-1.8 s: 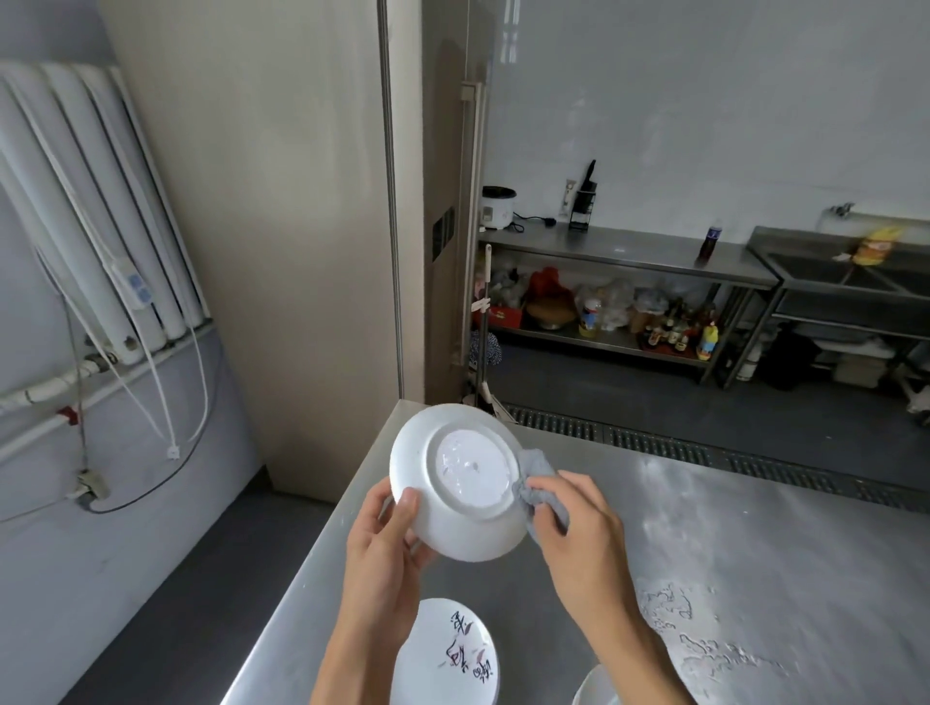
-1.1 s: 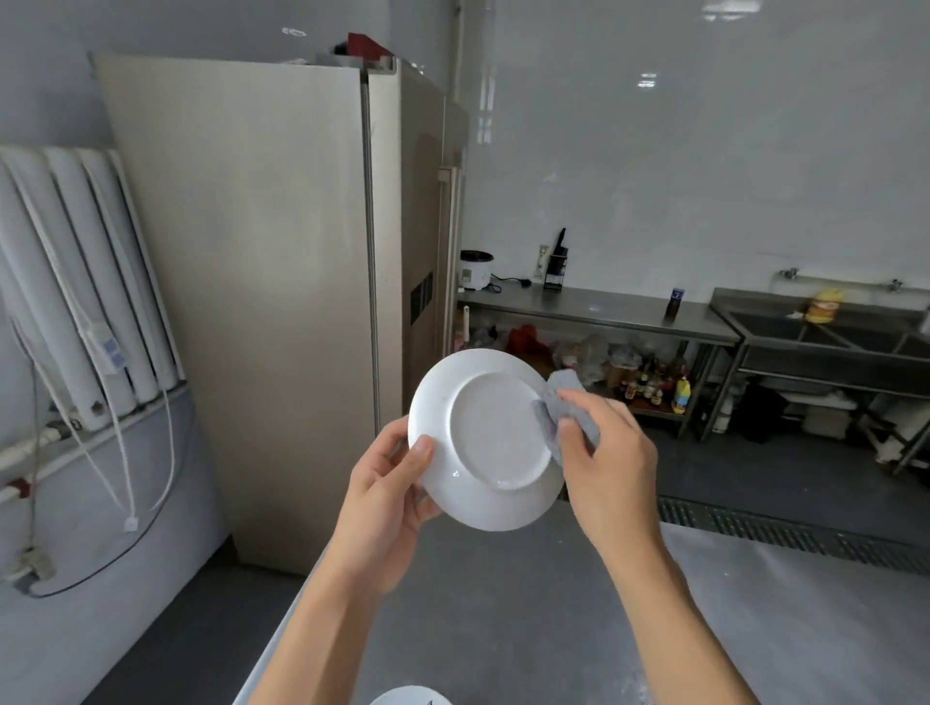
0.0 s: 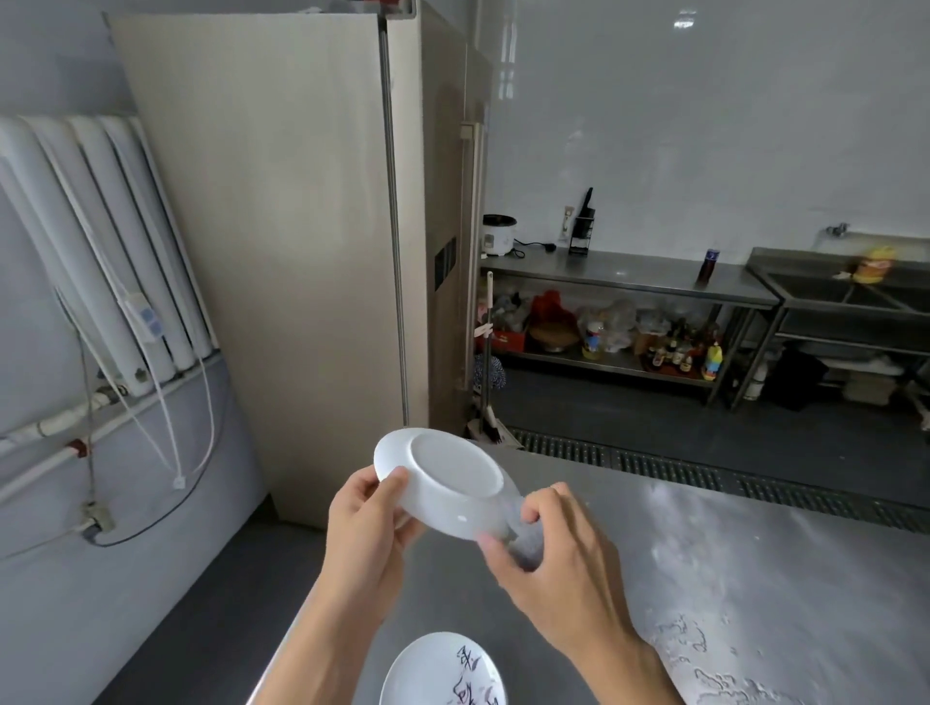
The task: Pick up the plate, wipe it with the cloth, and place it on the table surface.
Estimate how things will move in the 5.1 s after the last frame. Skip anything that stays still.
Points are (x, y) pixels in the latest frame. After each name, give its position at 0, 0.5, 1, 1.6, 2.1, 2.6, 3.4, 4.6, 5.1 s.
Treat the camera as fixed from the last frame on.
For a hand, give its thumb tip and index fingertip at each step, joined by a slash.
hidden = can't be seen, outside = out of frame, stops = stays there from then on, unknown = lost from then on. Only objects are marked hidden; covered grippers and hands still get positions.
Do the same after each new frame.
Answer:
white plate with calligraphy: (449, 484) (464, 513) (513, 582) outside outside outside outside stops
white plate with calligraphy: (443, 679) (443, 679) (443, 679) (443, 679) (443, 679) (443, 679) (443, 679) (359, 539) (355, 501)
gray cloth: (525, 533) (527, 555) (597, 644) outside outside outside outside outside outside
left hand: (403, 470)/(412, 468) (446, 451)/(438, 476) (447, 542)/(473, 525) outside outside outside outside/(382, 668) outside/(386, 693) (378, 690)/(388, 671)
right hand: (490, 537)/(525, 528) (521, 515)/(519, 524) (579, 573)/(586, 604) outside outside outside (504, 697)/(503, 674) outside/(495, 701) (509, 679)/(505, 672)

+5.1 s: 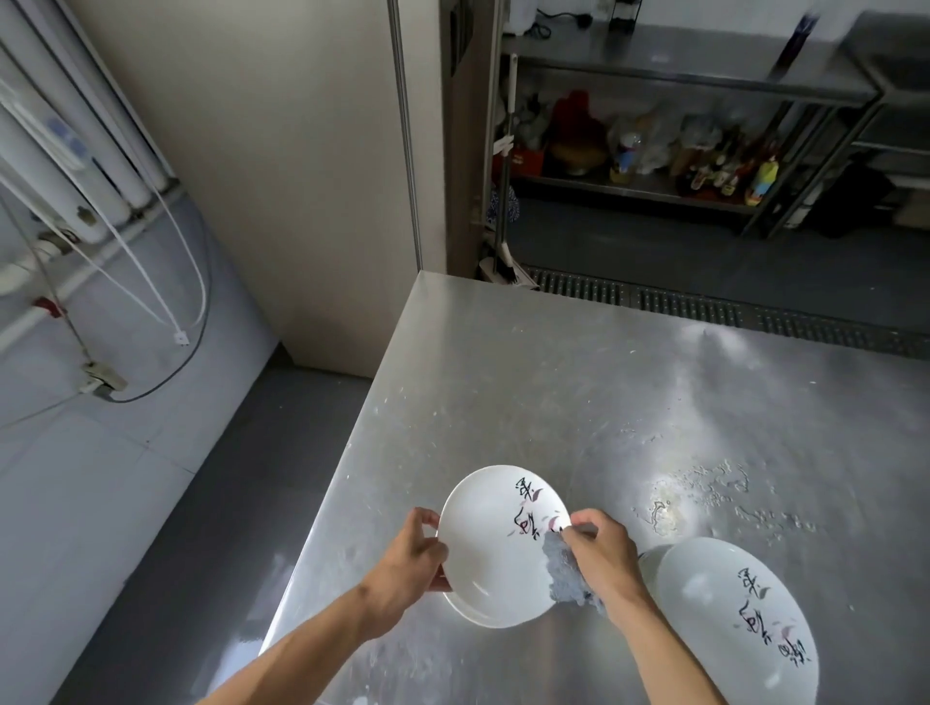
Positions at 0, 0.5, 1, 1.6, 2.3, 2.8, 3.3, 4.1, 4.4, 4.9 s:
white plate with calligraphy: (503, 545) (535, 502) (526, 530) (509, 498) (479, 542) (498, 596) (413, 514) (432, 508) (440, 512) (439, 542)
gray cloth: (568, 568) (582, 438) (522, 541) (436, 519) (411, 545) (509, 469) (544, 565) (503, 574) (502, 570) (539, 499)
left hand: (438, 554)/(445, 534) (466, 549)/(463, 446) (441, 598)/(451, 480) (427, 547)/(441, 460) (404, 587)/(419, 499) (401, 634)/(413, 510) (345, 580)/(342, 491) (363, 548)/(368, 493) (389, 560)/(418, 530) (398, 566)/(407, 514)
right hand: (567, 533)/(564, 528) (575, 417)/(577, 400) (532, 561)/(527, 521) (458, 561)/(417, 514) (411, 590)/(401, 572) (517, 512)/(507, 502) (562, 532)/(597, 577) (477, 533)/(486, 525) (469, 529)/(483, 524) (539, 466)/(538, 450)

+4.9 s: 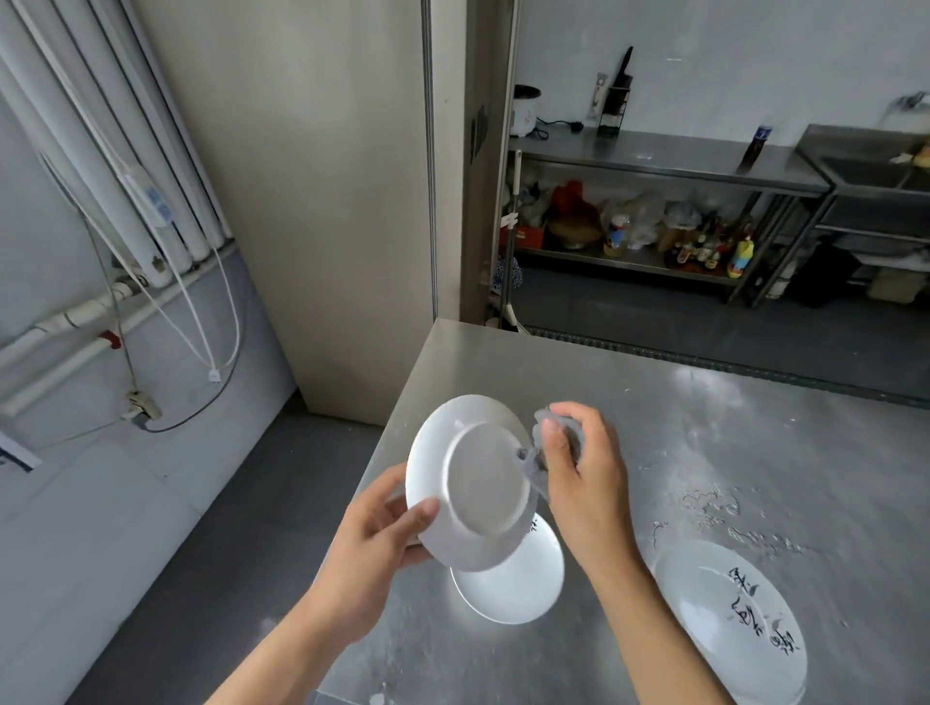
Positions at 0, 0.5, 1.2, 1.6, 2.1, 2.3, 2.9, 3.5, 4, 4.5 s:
white plate with calligraphy: (471, 481) (465, 484) (467, 490) (467, 490) (451, 485) (446, 486) (492, 524) (436, 486) (410, 475) (471, 505)
gray cloth: (548, 449) (472, 468) (456, 467) (516, 447) (468, 485) (497, 490) (479, 424) (398, 493) (510, 478) (414, 484)
left hand: (439, 497)/(445, 463) (436, 495)/(444, 467) (436, 499)/(444, 475) (431, 502)/(437, 469) (419, 495)/(426, 467) (421, 494)/(420, 467) (460, 513)/(473, 481) (398, 505)/(416, 473) (355, 481)/(374, 462) (422, 513)/(447, 485)
right hand: (548, 424)/(547, 411) (472, 495)/(461, 434) (463, 494)/(453, 438) (511, 470)/(508, 424) (479, 515)/(455, 465) (502, 515)/(486, 469) (486, 445)/(483, 401) (418, 524)/(389, 476) (509, 503)/(501, 463) (426, 504)/(399, 466)

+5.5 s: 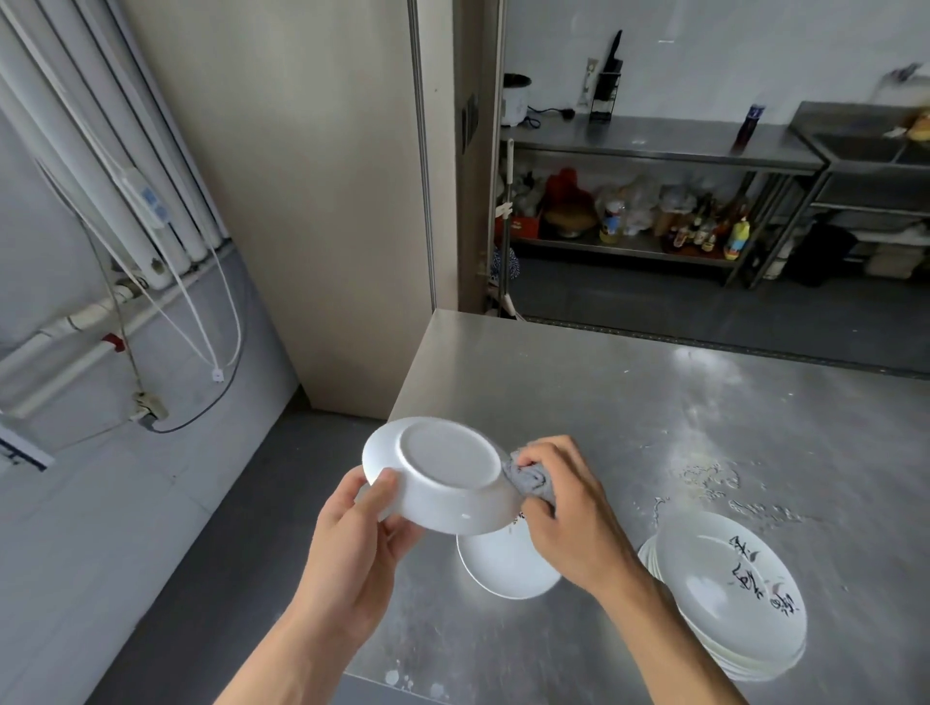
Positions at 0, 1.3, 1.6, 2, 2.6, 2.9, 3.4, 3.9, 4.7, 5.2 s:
white plate with calligraphy: (443, 474) (534, 464) (615, 503) (706, 566) (728, 587) (730, 586) stops
gray cloth: (530, 480) (615, 542) (705, 583) (806, 624) (834, 653) (841, 648) (687, 580) (561, 593) (569, 591) (579, 573)
left hand: (395, 473)/(413, 470) (476, 490)/(487, 461) (562, 522)/(569, 493) (654, 555)/(666, 538) (670, 570)/(677, 535) (671, 567)/(676, 527) (551, 541)/(546, 521) (450, 565)/(447, 533) (473, 553)/(465, 541) (480, 571)/(476, 527)
right hand: (540, 501)/(515, 468) (596, 479)/(612, 504) (688, 534)/(693, 505) (774, 624)/(775, 604) (802, 648)/(801, 629) (812, 648)/(809, 626) (680, 540)/(675, 535) (554, 572)/(555, 560) (560, 563)/(553, 553) (570, 540)/(582, 533)

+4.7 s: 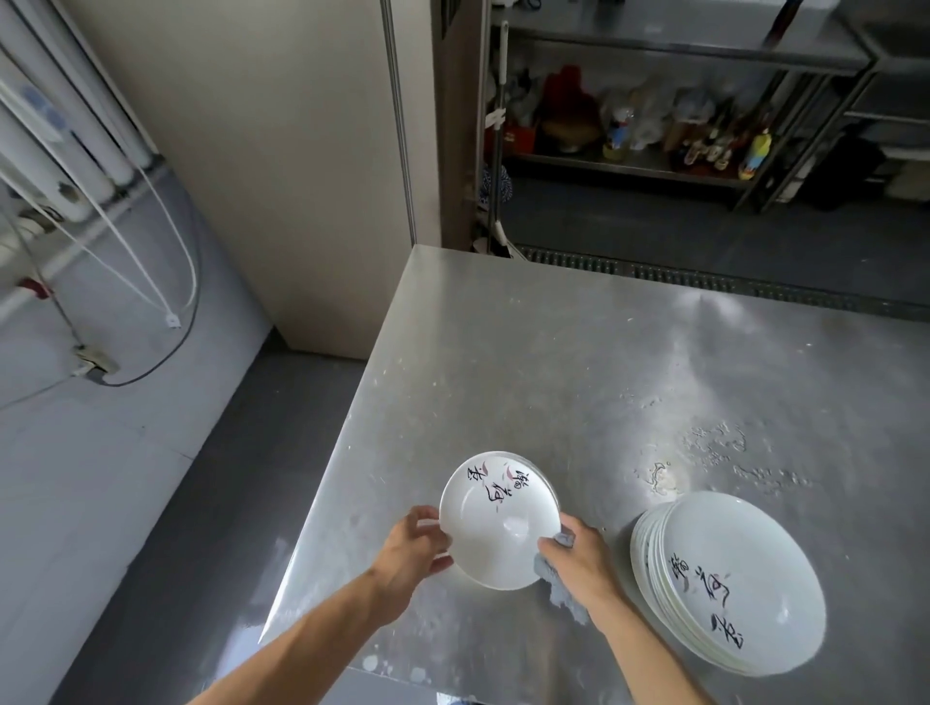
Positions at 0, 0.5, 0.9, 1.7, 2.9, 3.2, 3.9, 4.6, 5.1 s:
white plate with calligraphy: (500, 520) (499, 528) (515, 514) (460, 472) (496, 497) (448, 482) (409, 464) (438, 447) (453, 486)
gray cloth: (559, 579) (571, 560) (551, 458) (497, 426) (441, 448) (422, 520) (533, 473) (491, 490) (509, 438)
left hand: (454, 544)/(446, 526) (462, 566)/(458, 511) (463, 551)/(465, 487) (415, 508)/(421, 441) (435, 541)/(448, 456) (397, 541)/(410, 462) (355, 524)/(371, 461) (420, 528)/(437, 476) (419, 506)/(432, 474)
right hand: (550, 548)/(543, 536) (563, 524)/(576, 516) (545, 473)/(556, 433) (526, 452)/(495, 405) (458, 467)/(429, 424) (441, 529)/(406, 512) (532, 488)/(506, 438) (468, 472)/(474, 466) (495, 431)/(502, 399)

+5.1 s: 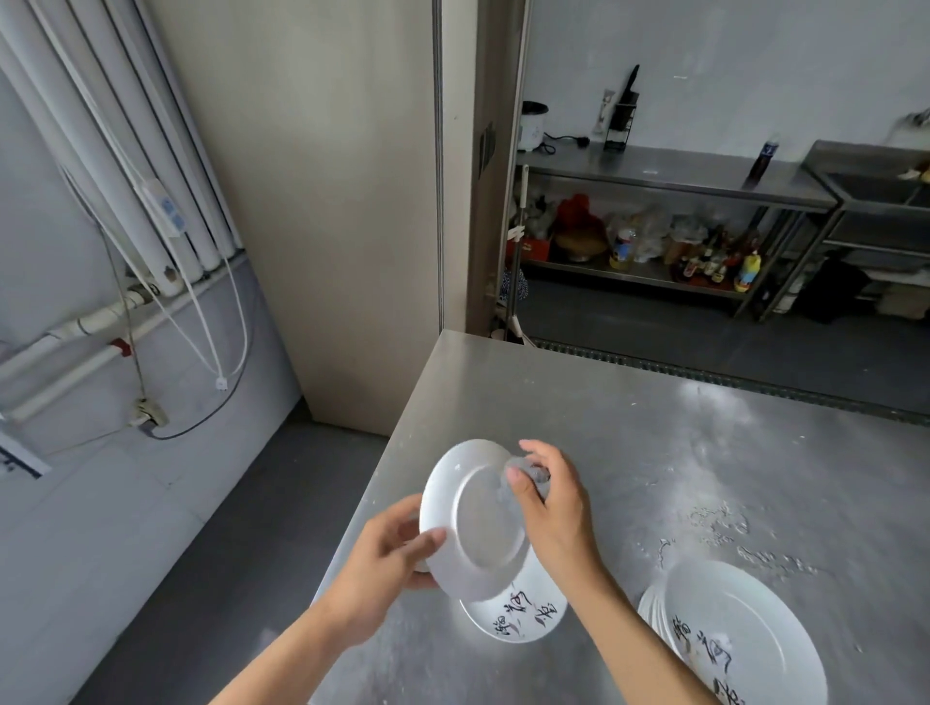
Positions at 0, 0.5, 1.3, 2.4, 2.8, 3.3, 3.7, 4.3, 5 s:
white plate with calligraphy: (475, 519) (460, 516) (431, 515) (424, 503) (403, 490) (463, 548) (427, 510) (422, 508) (475, 537)
gray cloth: (523, 480) (472, 524) (443, 530) (410, 498) (453, 513) (464, 466) (406, 535) (512, 537) (545, 533)
left hand: (448, 529)/(459, 503) (428, 523)/(437, 501) (400, 521)/(411, 498) (404, 512)/(421, 490) (368, 496)/(380, 476) (433, 535)/(443, 514) (398, 524)/(417, 501) (377, 508)/(395, 497) (429, 525)/(416, 529)
right hand: (512, 473)/(519, 446) (477, 530)/(459, 501) (466, 537)/(436, 527) (421, 513)/(397, 490) (470, 532)/(439, 520) (483, 480)/(451, 465) (428, 538)/(401, 541) (514, 537)/(518, 536) (526, 516)/(546, 535)

